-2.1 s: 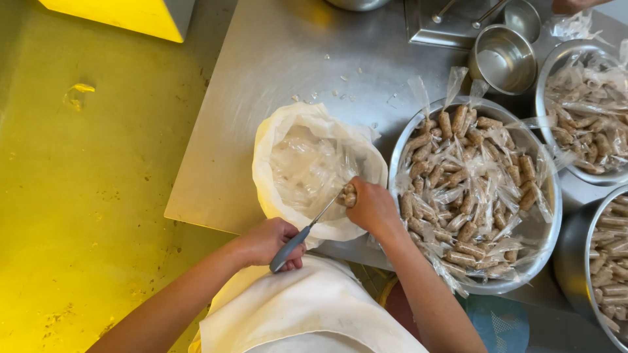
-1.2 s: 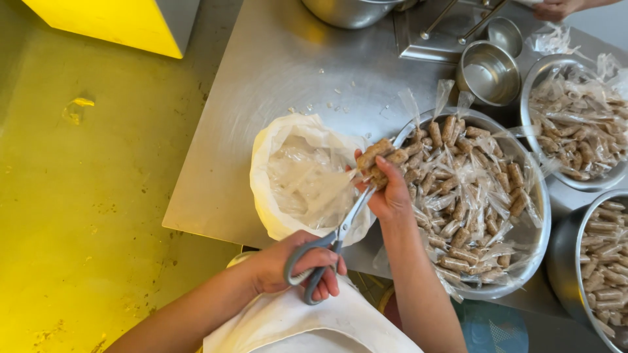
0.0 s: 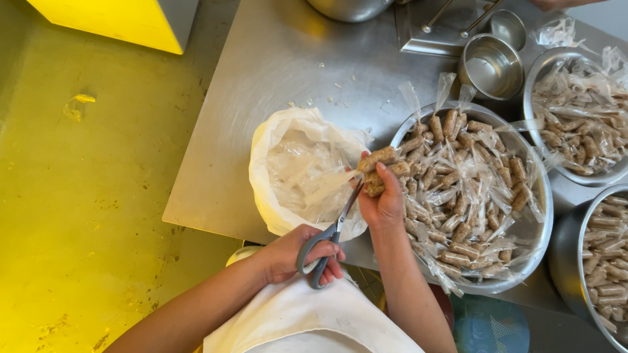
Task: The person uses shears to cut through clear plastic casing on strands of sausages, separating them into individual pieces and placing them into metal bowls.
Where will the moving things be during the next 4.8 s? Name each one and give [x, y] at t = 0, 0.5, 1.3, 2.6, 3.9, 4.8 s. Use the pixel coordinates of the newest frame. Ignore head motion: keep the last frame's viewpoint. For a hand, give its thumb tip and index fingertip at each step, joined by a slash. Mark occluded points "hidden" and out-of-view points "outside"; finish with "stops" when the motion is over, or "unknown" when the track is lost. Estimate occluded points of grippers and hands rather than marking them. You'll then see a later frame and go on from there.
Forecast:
gray-handled scissors: [332, 233] [330, 224] [280, 205] [289, 160] [357, 195] [353, 192]
bunch of cased sausages: [381, 170] [378, 175] [625, 226] hidden hidden hidden
bunch of cased sausages: hidden hidden hidden [470, 170] [492, 214] [510, 173]
left hand: [341, 248]/[340, 261] [340, 233]/[339, 247] [292, 215]/[294, 224] [301, 178]/[295, 153] [360, 213]/[359, 185] [354, 208]/[354, 181]
right hand: [378, 164]/[378, 154] [376, 169]/[375, 161] outside [462, 178]/[467, 170] [484, 224]/[488, 217] [505, 179]/[515, 169]

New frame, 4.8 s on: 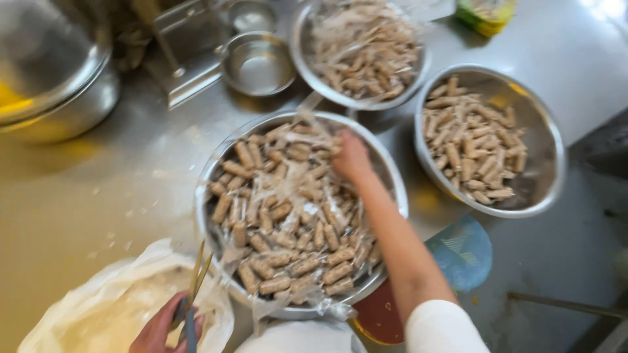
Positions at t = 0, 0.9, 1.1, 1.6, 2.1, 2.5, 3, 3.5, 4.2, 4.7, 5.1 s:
gray-handled scissors: [191, 306] outside outside outside outside outside outside outside outside outside outside
bunch of cased sausages: [336, 147] [231, 255] [208, 280] [178, 315] [169, 333] [184, 318] [193, 319] [178, 338] [117, 317] [158, 275] [170, 278]
left hand: [203, 321]/[185, 295] outside outside outside outside outside outside outside outside outside outside
right hand: [335, 155]/[337, 140] [227, 277]/[225, 245] [216, 309]/[204, 276] [183, 338]/[179, 309] outside/[162, 327] [190, 323]/[179, 303] [206, 317]/[196, 310] [193, 347]/[184, 329] [116, 337]/[103, 317] [149, 273]/[149, 260] [162, 276]/[159, 264]

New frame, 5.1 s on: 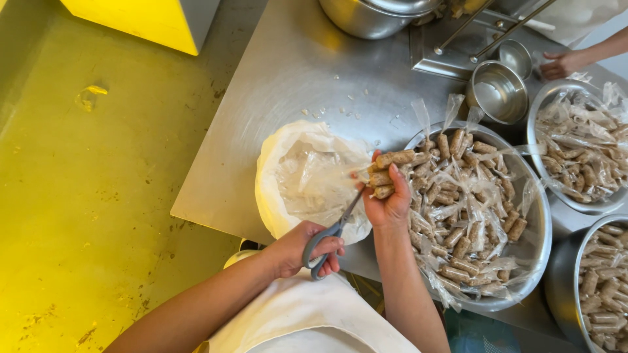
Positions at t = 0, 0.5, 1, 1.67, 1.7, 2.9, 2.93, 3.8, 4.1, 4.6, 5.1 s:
gray-handled scissors: [335, 230] [330, 236] [328, 235] [305, 213] [307, 212] [369, 212] [368, 212] [377, 207] [382, 207] [356, 214] [331, 234]
bunch of cased sausages: [390, 172] [386, 179] [378, 186] outside outside hidden hidden hidden hidden hidden hidden
bunch of cased sausages: hidden hidden hidden hidden hidden [507, 203] [516, 202] [508, 156] [492, 143] [483, 147] [399, 196]
left hand: [343, 243]/[341, 254] [339, 251]/[336, 262] [336, 251]/[337, 262] [313, 221]/[316, 231] [314, 219]/[317, 229] [378, 220]/[377, 227] [378, 220]/[377, 227] [387, 215]/[387, 221] [393, 214]/[392, 221] [369, 225]/[366, 229] [332, 254]/[318, 247]
right hand: [390, 166]/[389, 158] [389, 173]/[386, 166] [379, 181]/[381, 177] outside outside [500, 209]/[512, 206] [504, 205]/[518, 203] [495, 166]/[495, 155] [474, 141]/[481, 137] [466, 151]/[477, 142] [384, 219]/[390, 192]

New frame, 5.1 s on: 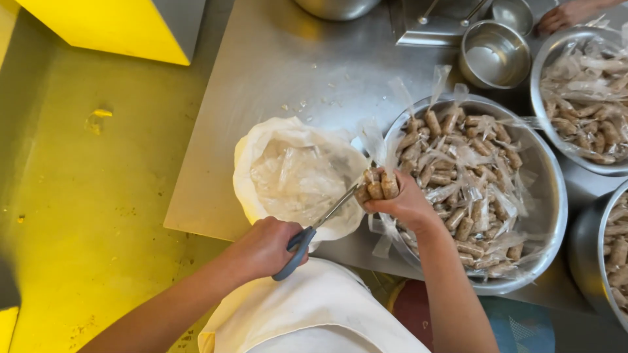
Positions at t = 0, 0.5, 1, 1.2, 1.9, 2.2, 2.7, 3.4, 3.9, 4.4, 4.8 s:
gray-handled scissors: [308, 233] [294, 242] [288, 236] [289, 239] [282, 240] [280, 240] [268, 240] [320, 238] [318, 234] [318, 229] [316, 228]
bunch of cased sausages: [378, 185] [346, 202] [345, 197] [347, 193] [335, 209] [334, 207] [332, 214] [373, 156] [367, 164] [365, 168] [364, 169]
left hand: [309, 254]/[297, 248] [294, 261]/[286, 264] [285, 258]/[280, 261] [287, 259]/[282, 255] [281, 263]/[277, 263] [280, 261]/[276, 264] [269, 255]/[266, 263] [329, 256]/[325, 267] [326, 251]/[325, 264] [327, 242]/[328, 255] [327, 240]/[328, 254]
right hand: [365, 211]/[369, 182] [348, 221]/[343, 197] [346, 215]/[345, 193] [349, 209]/[347, 192] [346, 215]/[335, 202] [346, 214]/[335, 202] [347, 218]/[337, 211] [363, 155]/[364, 145] [357, 160]/[364, 153] [363, 161]/[360, 157] [363, 162]/[361, 160]

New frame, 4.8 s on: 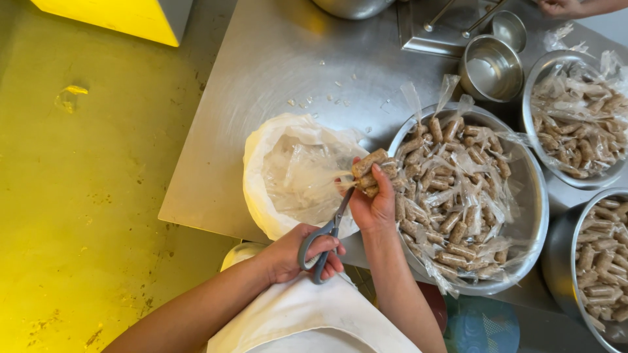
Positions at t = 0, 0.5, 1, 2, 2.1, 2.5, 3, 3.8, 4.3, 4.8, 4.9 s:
gray-handled scissors: [330, 228] [325, 229] [326, 232] [313, 223] [304, 220] [266, 161] [335, 133] [269, 116] [313, 135] [351, 154] [353, 161]
bunch of cased sausages: [374, 172] [377, 171] [377, 172] [400, 184] [450, 194] hidden hidden hidden hidden hidden hidden
bunch of cased sausages: hidden hidden hidden hidden hidden hidden hidden hidden hidden [555, 200] [519, 188]
left hand: [341, 240]/[340, 255] [336, 241]/[333, 253] [336, 250]/[335, 259] [323, 232]/[322, 247] [314, 230]/[315, 242] [277, 185]/[276, 167] [317, 146]/[328, 127] [284, 138]/[272, 110] [325, 159]/[315, 129] [356, 174]/[353, 144] [358, 180]/[357, 150]
right hand: [375, 165]/[370, 162] [375, 163]/[374, 163] [377, 164]/[373, 163] [398, 178]/[401, 176] [453, 188]/[453, 189] outside [297, 201]/[289, 186] [394, 170]/[402, 170] [449, 227]/[468, 227] [548, 205]/[555, 196] [514, 196]/[521, 186]

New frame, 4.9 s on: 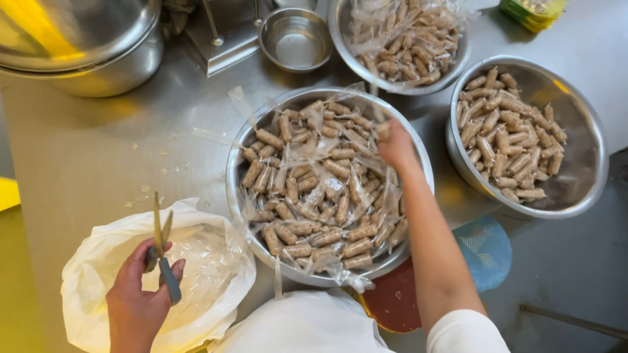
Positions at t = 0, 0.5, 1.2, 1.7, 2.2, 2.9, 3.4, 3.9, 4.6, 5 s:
gray-handled scissors: [161, 255] [183, 251] [226, 247] [187, 278] [183, 299] [196, 338] [191, 323] [165, 340] [168, 342] [170, 348]
bunch of cased sausages: [384, 131] [358, 141] [325, 169] [361, 162] [312, 178] [316, 209] [236, 236] [210, 254] [210, 263] [212, 269]
left hand: [181, 267]/[159, 242] [198, 264]/[174, 236] [231, 262]/[217, 234] [209, 297]/[191, 275] [191, 327]/[182, 297] outside/[198, 328] [200, 351]/[190, 338] outside outside outside
right hand: [384, 142]/[385, 128] [354, 154]/[350, 143] [338, 186]/[334, 162] [343, 172]/[362, 152] [301, 181]/[323, 171] [327, 210]/[318, 189] [225, 263]/[227, 225] [214, 269]/[207, 246] [219, 258]/[200, 248] [220, 262]/[201, 255]

